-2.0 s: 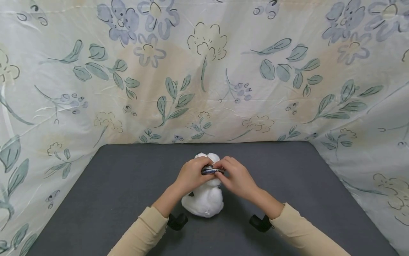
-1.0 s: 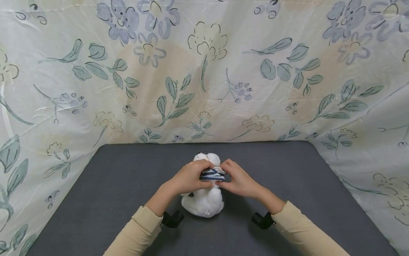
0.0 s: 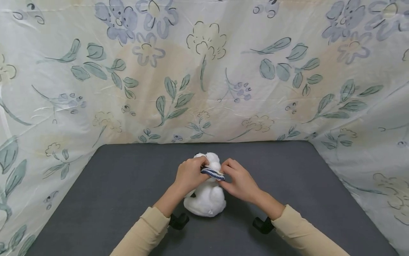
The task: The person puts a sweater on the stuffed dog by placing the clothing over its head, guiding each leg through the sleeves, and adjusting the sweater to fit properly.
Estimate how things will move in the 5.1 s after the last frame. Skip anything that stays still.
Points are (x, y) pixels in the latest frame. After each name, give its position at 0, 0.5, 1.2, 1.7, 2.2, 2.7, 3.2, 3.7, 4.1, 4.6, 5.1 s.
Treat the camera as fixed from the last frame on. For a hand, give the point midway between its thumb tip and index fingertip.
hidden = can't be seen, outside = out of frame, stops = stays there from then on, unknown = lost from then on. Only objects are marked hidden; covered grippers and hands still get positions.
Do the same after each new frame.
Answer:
left hand: (211, 170) (210, 170) (211, 173) (213, 171) (218, 175) stops
right hand: (221, 181) (220, 184) (217, 171) (217, 172) (221, 173) stops

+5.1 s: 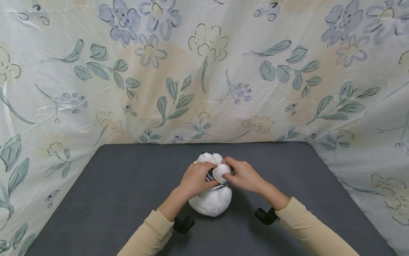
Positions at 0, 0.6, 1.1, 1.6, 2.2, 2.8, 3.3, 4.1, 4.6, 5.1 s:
blue and white striped sweater: (210, 176) (212, 177) (214, 175) (220, 183) (222, 185) (207, 171) (206, 172) (205, 172) (205, 174) (207, 176)
left hand: (219, 176) (204, 183) (202, 175) (215, 174) (218, 178) (202, 172) (201, 180) (203, 180) (205, 180) (206, 179)
right hand: (223, 172) (226, 172) (228, 177) (230, 187) (224, 176) (222, 179) (221, 178) (216, 185) stops

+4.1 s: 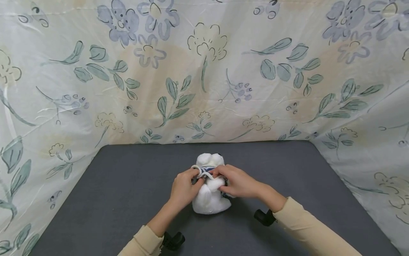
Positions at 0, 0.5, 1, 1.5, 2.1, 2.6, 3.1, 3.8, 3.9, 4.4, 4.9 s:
blue and white striped sweater: (206, 172) (205, 174) (207, 176) (208, 178) (208, 177) (209, 177) (212, 177) (213, 177) (212, 177) stops
left hand: (203, 180) (206, 180) (207, 179) (207, 181) (206, 181) (205, 181) (206, 181) (206, 172) stops
right hand: (216, 185) (211, 181) (214, 183) (215, 182) (212, 180) (214, 179) (214, 178) (213, 178) (213, 177) (212, 177) (214, 182)

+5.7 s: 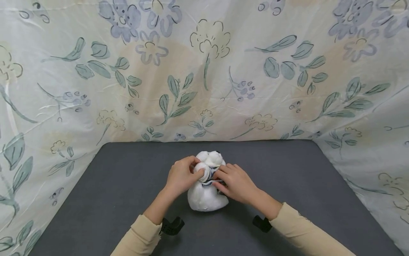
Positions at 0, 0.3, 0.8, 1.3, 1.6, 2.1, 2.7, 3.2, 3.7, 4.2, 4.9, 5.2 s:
white stuffed dog: (208, 186) (208, 187) (207, 188) (207, 187) (206, 187) (204, 185) (197, 183) (200, 183) (211, 177) (214, 174) stops
blue and white striped sweater: (212, 176) (214, 177) (213, 177) (213, 176) (212, 176) (209, 175) (197, 173) (196, 173) (211, 170) (212, 174) (212, 184) (214, 183)
left hand: (203, 169) (207, 173) (204, 172) (203, 172) (202, 172) (198, 170) (185, 170) (186, 169) (193, 171) (189, 160) (202, 157) (198, 159)
right hand: (216, 183) (212, 175) (206, 176) (208, 174) (208, 174) (211, 166) (217, 183) (212, 181) (216, 174) (220, 173) stops

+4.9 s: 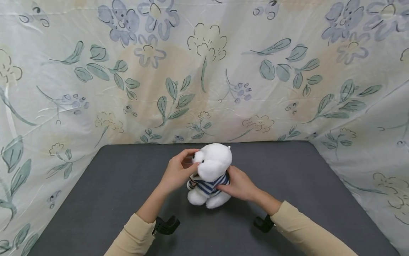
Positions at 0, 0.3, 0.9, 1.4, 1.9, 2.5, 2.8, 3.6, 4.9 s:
blue and white striped sweater: (210, 185) (211, 184) (211, 182) (212, 182) (213, 181) (214, 180) stops
left hand: (200, 158) (196, 159) (190, 161) (188, 156) (203, 157) (202, 159) (202, 159) (201, 159) (197, 150)
right hand: (219, 178) (219, 175) (216, 172) (221, 167) (227, 171) (231, 175) (234, 176) (228, 169) (224, 165)

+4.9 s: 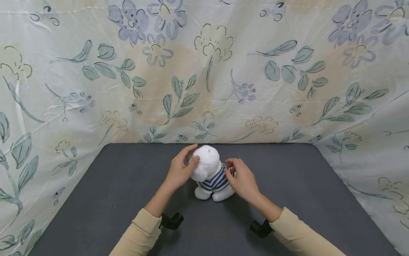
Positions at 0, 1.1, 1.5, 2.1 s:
blue and white striped sweater: (217, 181) (210, 188) (203, 189) (210, 189)
left hand: (199, 151) (196, 156) (198, 162) (204, 161)
right hand: (227, 167) (215, 174) (215, 171) (220, 161)

